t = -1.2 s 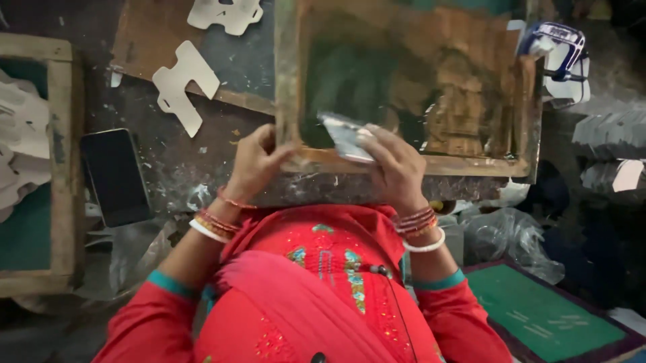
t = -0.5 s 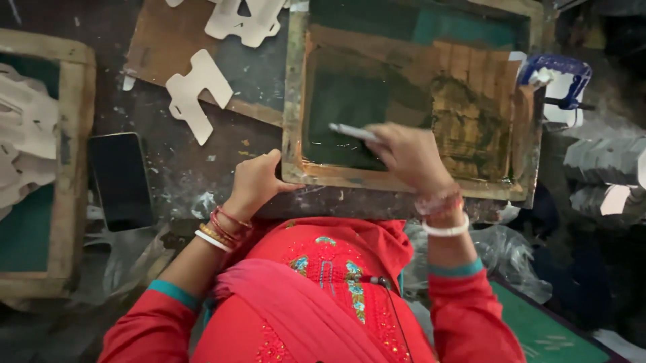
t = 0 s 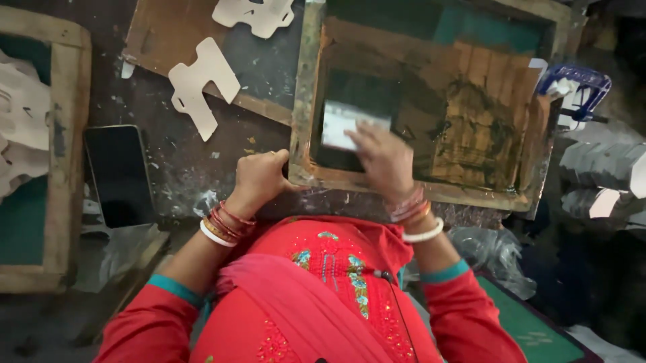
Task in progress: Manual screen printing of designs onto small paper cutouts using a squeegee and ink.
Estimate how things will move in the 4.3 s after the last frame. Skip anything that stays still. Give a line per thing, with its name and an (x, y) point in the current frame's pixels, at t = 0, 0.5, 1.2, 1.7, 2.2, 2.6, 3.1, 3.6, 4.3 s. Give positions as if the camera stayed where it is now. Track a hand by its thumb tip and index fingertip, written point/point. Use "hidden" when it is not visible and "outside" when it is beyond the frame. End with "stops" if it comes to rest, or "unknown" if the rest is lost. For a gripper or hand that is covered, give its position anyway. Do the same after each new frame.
wooden screen printing frame: (429, 96) (450, 90) (508, 71) (516, 101) (523, 130) (523, 120) (539, 117) (543, 115) (505, 111)
metal-handled squeegee: (355, 127) (405, 168) (568, 189) (585, 199) (602, 209) (602, 190) (617, 185) (621, 182) (571, 172)
white H-shaped paper cutout: (203, 84) (203, 84) (180, 94) (327, 101) (357, 106) (363, 103) (366, 107) (369, 90) (361, 97)
left hand: (308, 188)/(280, 167) (334, 199)/(328, 173) (242, 44)/(228, 32) (343, 125)/(352, 117) (371, 135)/(372, 134) (362, 103)/(361, 59) (382, 163)/(406, 156) (377, 132)/(381, 119) (353, 158)/(376, 153)
right hand: (359, 151)/(348, 131) (399, 195)/(414, 170) (548, 209)/(555, 206) unknown

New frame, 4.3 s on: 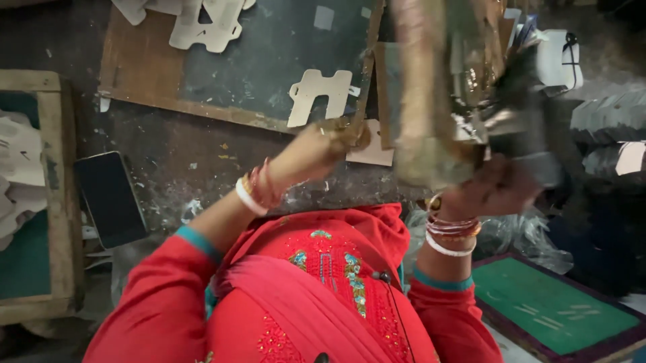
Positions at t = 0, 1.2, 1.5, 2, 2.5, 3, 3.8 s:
wooden screen printing frame: (444, 79) (368, 65) (369, 59) (369, 69) (369, 70) (365, 74) (373, 76)
metal-handled squeegee: (517, 126) (361, 59) (340, 40) (301, 100) (338, 119) (403, 123) (413, 166)
left hand: (324, 153)/(345, 145) (285, 175)/(266, 163) (285, 176)/(266, 162) stops
right hand: (503, 159)/(527, 143) (367, 66)/(372, 54) (345, 54)/(351, 48) (321, 106)/(309, 93) (358, 123)/(337, 124) (420, 131)/(405, 127) (422, 185)/(414, 164)

